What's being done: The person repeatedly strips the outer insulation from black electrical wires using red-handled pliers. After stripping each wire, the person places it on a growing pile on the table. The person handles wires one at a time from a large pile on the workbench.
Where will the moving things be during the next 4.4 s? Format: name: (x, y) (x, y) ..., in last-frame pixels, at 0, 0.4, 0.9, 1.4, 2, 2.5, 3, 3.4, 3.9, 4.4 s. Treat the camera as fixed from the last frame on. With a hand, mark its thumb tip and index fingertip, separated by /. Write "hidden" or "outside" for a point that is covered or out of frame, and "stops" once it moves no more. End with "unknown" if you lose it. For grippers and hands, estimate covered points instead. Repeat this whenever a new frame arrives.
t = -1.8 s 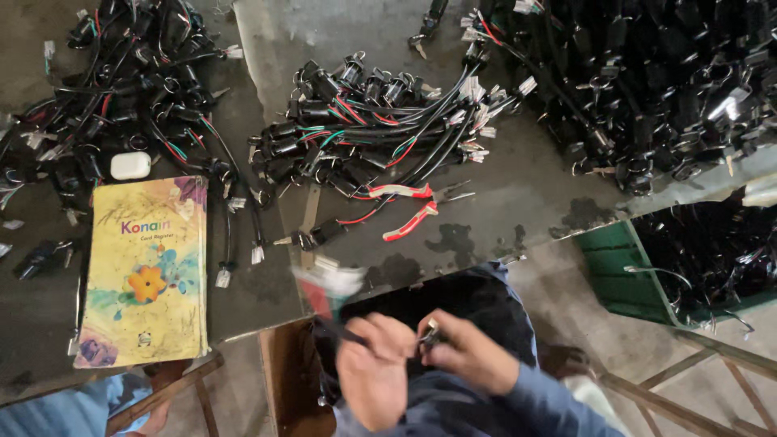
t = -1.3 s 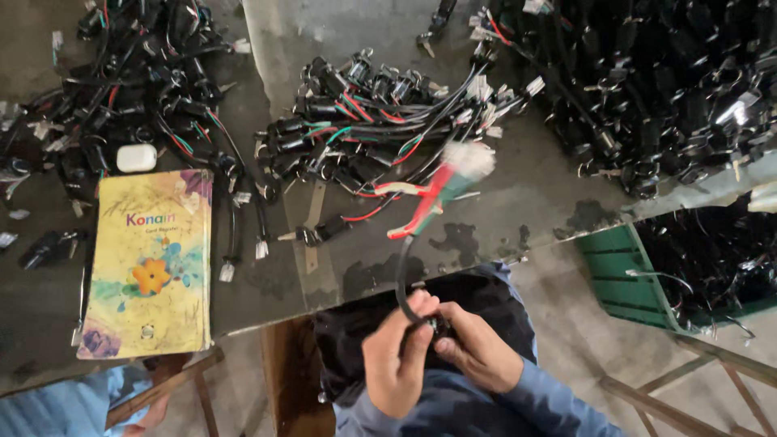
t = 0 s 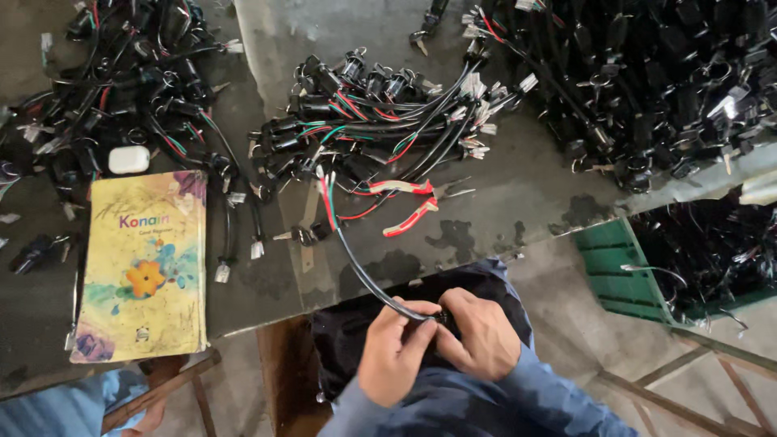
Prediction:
red-handled pliers: (422, 199) (422, 199) (428, 232) (434, 328) (419, 331) (426, 323) (422, 333) (406, 326) (414, 226) (414, 226)
black wire with key switch: (368, 283) (393, 295) (447, 224) (402, 272) (400, 260) (399, 268) (374, 315) (508, 202) hidden hidden
black wire with key switch: (388, 195) (388, 195) (388, 195) (388, 195) (388, 195) (388, 195) (388, 195) (388, 195) (402, 191) (414, 273)
left hand: (435, 330)/(435, 312) (461, 342)/(462, 324) (423, 250)/(414, 239) (447, 331)/(441, 311) (429, 341)/(414, 328) (441, 331)/(427, 318) (430, 338)/(420, 315) (415, 325)/(402, 313) (382, 184)/(389, 170) (402, 309)/(406, 306)
right hand: (439, 333)/(444, 312) (456, 338)/(445, 329) (465, 301)/(466, 275) (452, 342)/(437, 309) (443, 322)/(436, 297) (443, 319)/(451, 297) (452, 357)/(449, 330) (555, 225)/(591, 195) (438, 331)/(442, 302) (489, 285)/(460, 245)

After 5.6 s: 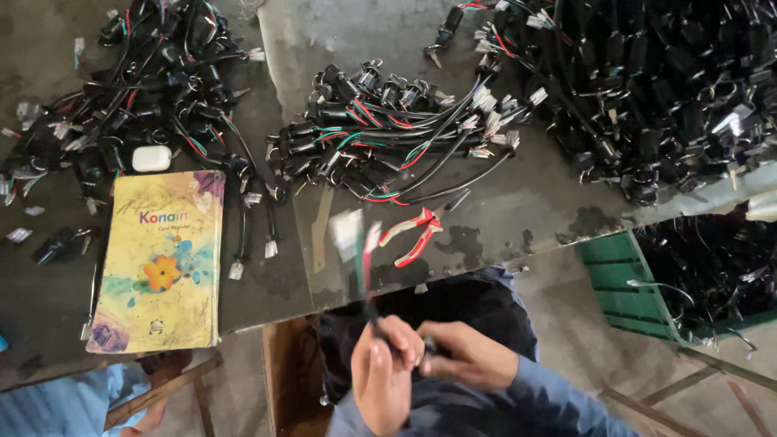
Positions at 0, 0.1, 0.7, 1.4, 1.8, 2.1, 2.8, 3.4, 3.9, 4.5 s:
red-handled pliers: (425, 226) (425, 226) (425, 226) (425, 226) (425, 226) (425, 226) (416, 355) (424, 337) (423, 343) (421, 347)
black wire with key switch: (374, 318) (365, 332) (382, 306) (366, 314) (353, 335) (364, 327) (424, 275) (397, 270) (392, 270) (391, 276)
left hand: (365, 351)/(394, 349) (354, 355)/(387, 348) (415, 347)/(395, 315) (426, 357)/(404, 323) (426, 344)/(430, 331) (438, 352)/(440, 345) (441, 368)/(431, 359) (429, 359)/(420, 331) stops
right hand: (417, 373)/(413, 353) (415, 360)/(418, 343) (429, 355)/(420, 328) (426, 354)/(424, 317) (432, 355)/(435, 333) (440, 356)/(439, 362) (465, 336)/(458, 317) (449, 328)/(444, 298) (447, 326)/(445, 301) (442, 338)/(438, 313)

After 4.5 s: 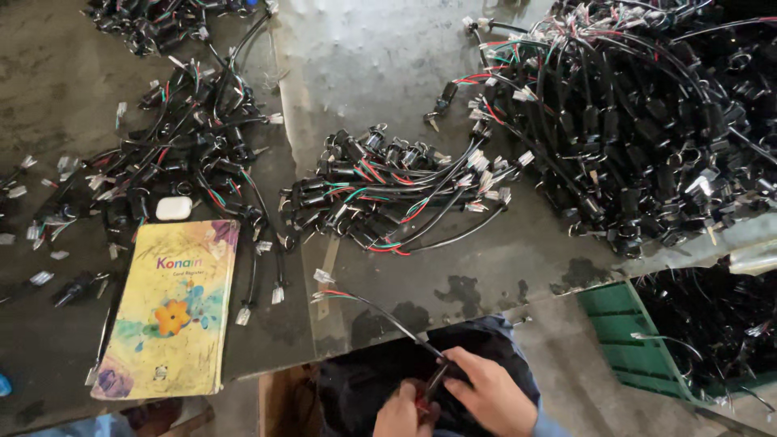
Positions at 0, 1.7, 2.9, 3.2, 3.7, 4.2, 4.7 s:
red-handled pliers: (425, 398) (419, 375) (407, 275) stops
black wire with key switch: (395, 322) (433, 277) hidden hidden hidden hidden hidden
black wire with key switch: (413, 234) (413, 234) (468, 357) (459, 361) (333, 361) (376, 331) (349, 317)
left hand: (433, 407)/(422, 386) (431, 383)/(416, 366) (448, 386)/(449, 372) (444, 395)/(437, 378) (354, 381)/(385, 384) (405, 367)/(398, 345) (347, 334)/(368, 343)
right hand: (445, 386)/(440, 360) (497, 339)/(503, 328) (501, 326)/(473, 331) (486, 320)/(470, 333) (416, 397)/(413, 378) (421, 389)/(418, 360) (415, 401)/(414, 373)

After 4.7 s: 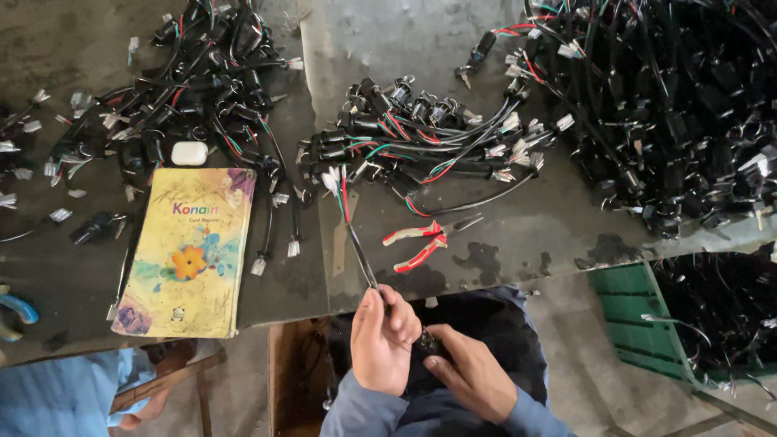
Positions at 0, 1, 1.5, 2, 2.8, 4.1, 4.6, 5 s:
red-handled pliers: (430, 237) (430, 237) (430, 237) (430, 237) (452, 353) (450, 356) (445, 362) (415, 333)
black wire with key switch: (370, 277) (390, 287) (366, 318) (396, 306) (421, 297) (422, 280) (396, 325) (526, 242)
left hand: (366, 293)/(387, 304) (434, 343)/(420, 322) (443, 349)/(444, 340) (474, 367)/(471, 333) (460, 369)/(455, 351) (460, 365)/(448, 352) (451, 369)/(448, 348) (420, 338)/(411, 321)
right hand: (429, 364)/(429, 336) (438, 358)/(433, 330) (445, 357)/(456, 344) (489, 362)/(473, 361) (473, 362)/(462, 329) (468, 350)/(476, 329) (472, 376)/(468, 355) (562, 267)/(575, 256)

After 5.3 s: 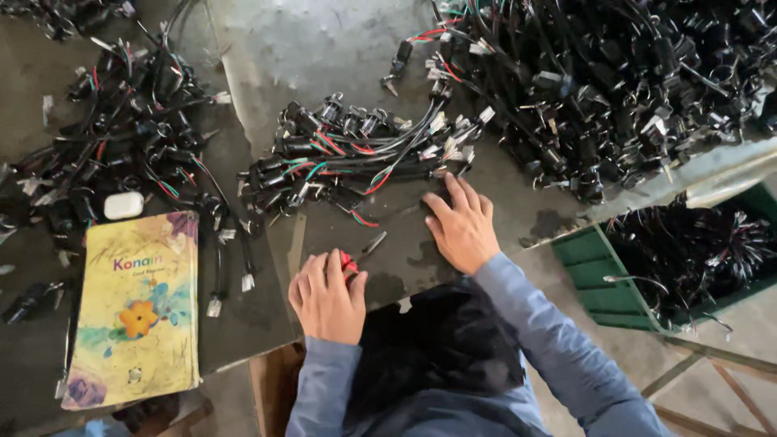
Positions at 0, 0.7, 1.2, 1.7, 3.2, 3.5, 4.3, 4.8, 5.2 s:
black wire with key switch: (401, 214) (427, 326) (437, 334) (366, 319) (436, 357) (413, 348) (329, 339) (346, 336) (357, 329)
left hand: (366, 277)/(337, 254) (399, 347)/(397, 340) (425, 359)/(419, 342) (363, 347)/(384, 358) (432, 374)/(431, 384) (404, 369)/(407, 377) (352, 347)/(364, 343) (396, 360)/(378, 339) (413, 365)/(388, 335)
right hand: (430, 223)/(429, 195) (458, 306)/(445, 286) (455, 317)/(452, 299) (410, 402)/(397, 365) (470, 318)/(446, 337) (453, 339)/(425, 338) (403, 373)/(401, 340) stops

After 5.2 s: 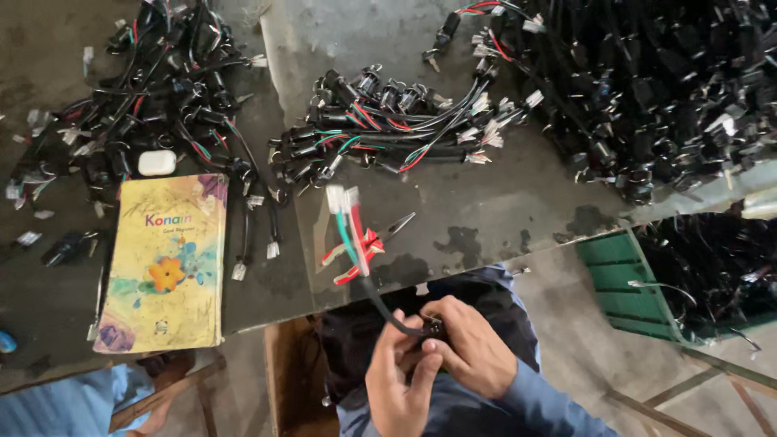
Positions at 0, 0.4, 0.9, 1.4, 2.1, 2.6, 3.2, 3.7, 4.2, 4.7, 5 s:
red-handled pliers: (368, 245) (368, 245) (368, 245) (374, 242) (443, 339) (428, 341) (427, 342) (441, 349) (427, 348) (387, 252) (386, 247)
black wire with key switch: (380, 307) (351, 329) (383, 322) (438, 254) (418, 282) (404, 259) (402, 267) (393, 329) (398, 283) hidden hidden
left hand: (434, 348)/(410, 315) (433, 350)/(431, 340) (441, 369)/(443, 354) (415, 282)/(375, 239) (452, 348)/(444, 333) (427, 343)/(420, 329) (438, 360)/(425, 339) (444, 354)/(444, 327) (437, 350)/(425, 338) (407, 250)/(379, 236) (405, 250)/(381, 239)
right hand: (427, 352)/(425, 321) (432, 362)/(436, 342) (450, 371)/(436, 359) (462, 340)/(458, 315) (464, 344)/(450, 314) (452, 332)/(449, 305) (454, 330)/(458, 299) (468, 379)/(463, 355) (451, 333)/(454, 306) (461, 155)/(453, 133) (438, 136)/(436, 122)

